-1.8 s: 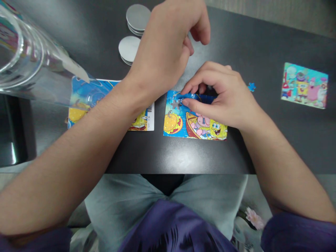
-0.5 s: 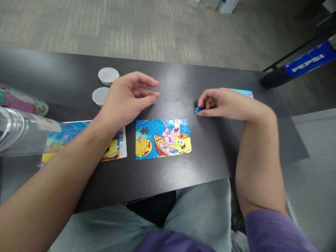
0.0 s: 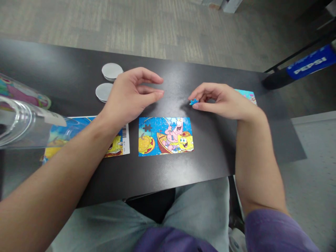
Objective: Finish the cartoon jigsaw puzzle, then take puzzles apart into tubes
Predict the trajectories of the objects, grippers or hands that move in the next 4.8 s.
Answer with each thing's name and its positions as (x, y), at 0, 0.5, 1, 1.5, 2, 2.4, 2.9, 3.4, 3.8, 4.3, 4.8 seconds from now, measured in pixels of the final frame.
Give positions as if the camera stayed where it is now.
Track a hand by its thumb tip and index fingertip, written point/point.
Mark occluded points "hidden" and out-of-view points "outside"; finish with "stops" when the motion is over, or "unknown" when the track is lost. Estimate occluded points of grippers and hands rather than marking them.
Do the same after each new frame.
small blue jigsaw piece: (193, 103) (163, 115) (159, 120) (157, 120) (152, 122) (143, 126) (140, 128) (142, 129) stops
left hand: (164, 96)/(160, 84) (167, 92)/(157, 82) (158, 93)/(160, 84) (154, 87)/(160, 80) (150, 83)/(159, 76) (146, 80)/(161, 74) (151, 79)/(158, 82) (142, 80)/(152, 85) (139, 85)/(150, 88) (145, 81)/(151, 83) (149, 74)/(156, 73)
right hand: (190, 112)/(189, 103) (161, 117)/(164, 112) (157, 125)/(160, 115) (155, 121)/(157, 116) (150, 127)/(156, 115) (141, 131)/(151, 125) (140, 129)/(146, 126) (149, 127)/(146, 127) (148, 128)/(145, 128) (148, 126)/(145, 125) (146, 129)/(145, 122)

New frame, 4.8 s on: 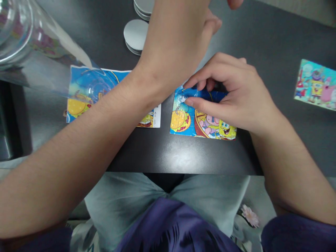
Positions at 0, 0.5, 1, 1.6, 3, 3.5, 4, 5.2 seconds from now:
blue SpongeBob boat jigsaw puzzle: (204, 116) (204, 116) (204, 116) (204, 116) (204, 116) (209, 113) (204, 108) (246, 126)
left hand: (211, 5)/(215, 11) (271, 115)/(273, 74) unknown

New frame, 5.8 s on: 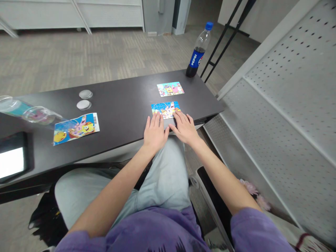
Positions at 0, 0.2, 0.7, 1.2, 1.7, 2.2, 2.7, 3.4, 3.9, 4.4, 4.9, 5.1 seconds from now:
blue SpongeBob boat jigsaw puzzle: (166, 110) (173, 107) (177, 105) stops
blue SpongeBob picture sheet: (76, 129) (76, 129) (76, 129) (76, 129) (76, 129) (76, 129) (76, 129) (76, 129) (76, 129) (91, 124) (90, 117) (85, 104)
clear plastic tube: (50, 119) (50, 119) (50, 119) (50, 119) (50, 119) (50, 119) (50, 119) (50, 119) (60, 114) (72, 118) (62, 114) (75, 113)
left hand: (172, 128)/(168, 117) (178, 126)/(174, 115) (185, 124)/(181, 113) (160, 146)/(156, 131) (136, 186)/(135, 181) (134, 186)/(135, 179) (132, 187)/(132, 181) (78, 161)/(71, 152) (76, 118)/(64, 115) (84, 120)/(79, 116) (78, 119)/(72, 114) (84, 120)/(78, 115)
right hand: (170, 124)/(169, 113) (177, 121)/(176, 111) (182, 117)/(181, 108) (174, 142)/(170, 131) (145, 177)/(144, 174) (142, 175)/(142, 170) (150, 167)/(150, 160) (176, 110)/(188, 100) (175, 106)/(183, 95) (99, 117)/(102, 109) (92, 111)/(99, 106) (92, 94)/(108, 101)

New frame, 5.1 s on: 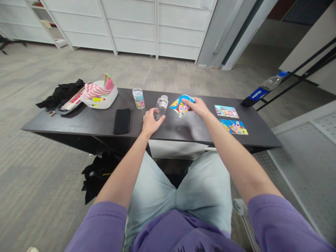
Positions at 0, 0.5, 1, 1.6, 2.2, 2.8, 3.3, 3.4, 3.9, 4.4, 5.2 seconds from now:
blue SpongeBob picture sheet: (182, 105) (180, 97) (175, 93) (172, 95) (172, 97) (174, 96) (168, 102) (167, 106) (164, 112) (165, 113) (158, 111)
clear plastic tube: (161, 108) (164, 112) (165, 112) (166, 113) (164, 112) (166, 112) (165, 114) (165, 113) (165, 113) (165, 113) (158, 111)
left hand: (162, 114)/(158, 110) (166, 117)/(162, 113) (167, 118)/(163, 113) (167, 119)/(164, 114) (167, 119)/(164, 114) (168, 119)/(165, 114) (168, 121)/(164, 115) (168, 121)/(164, 115) (168, 121)/(164, 116) (167, 121)/(164, 116) (163, 116)/(157, 112)
right hand: (179, 100)/(184, 107) (176, 89)/(184, 90) (171, 82)/(174, 79) (165, 87)/(167, 80) (164, 91)/(173, 80) (165, 89)/(171, 82) (158, 98)/(160, 95) (161, 100)/(161, 98) (166, 113)/(163, 109) (163, 114)/(166, 115) (186, 121)/(187, 119)

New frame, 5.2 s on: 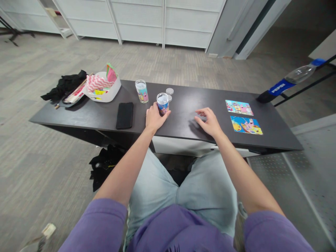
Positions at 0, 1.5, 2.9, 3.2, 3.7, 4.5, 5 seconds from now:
blue SpongeBob boat jigsaw puzzle: (246, 125) (246, 125) (204, 119) (197, 118) (194, 117) stops
blue SpongeBob picture sheet: (163, 106) (145, 101) stops
clear plastic tube: (163, 105) (145, 101) stops
left hand: (168, 111)/(161, 106) (153, 105)/(139, 93) (180, 124)/(177, 112) (181, 125)/(178, 114) (184, 118)/(181, 110) (186, 113)/(181, 109) (188, 109)/(183, 106)
right hand: (193, 117)/(194, 115) (190, 122)/(192, 120) (198, 120)/(204, 113) (197, 119)/(199, 111) (194, 121)/(198, 108) stops

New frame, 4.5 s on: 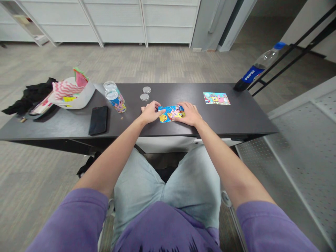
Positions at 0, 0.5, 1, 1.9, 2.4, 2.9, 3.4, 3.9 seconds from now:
blue SpongeBob boat jigsaw puzzle: (171, 113) (171, 113) (171, 112) (172, 112) (170, 110) (173, 108) (176, 107) (173, 106)
right hand: (171, 118)/(174, 105) (171, 118)/(175, 105) (171, 118)/(175, 105) (170, 115)/(175, 105) (170, 117)/(174, 105) (170, 119)/(174, 105) (173, 114)/(176, 105) (176, 113)/(173, 110)

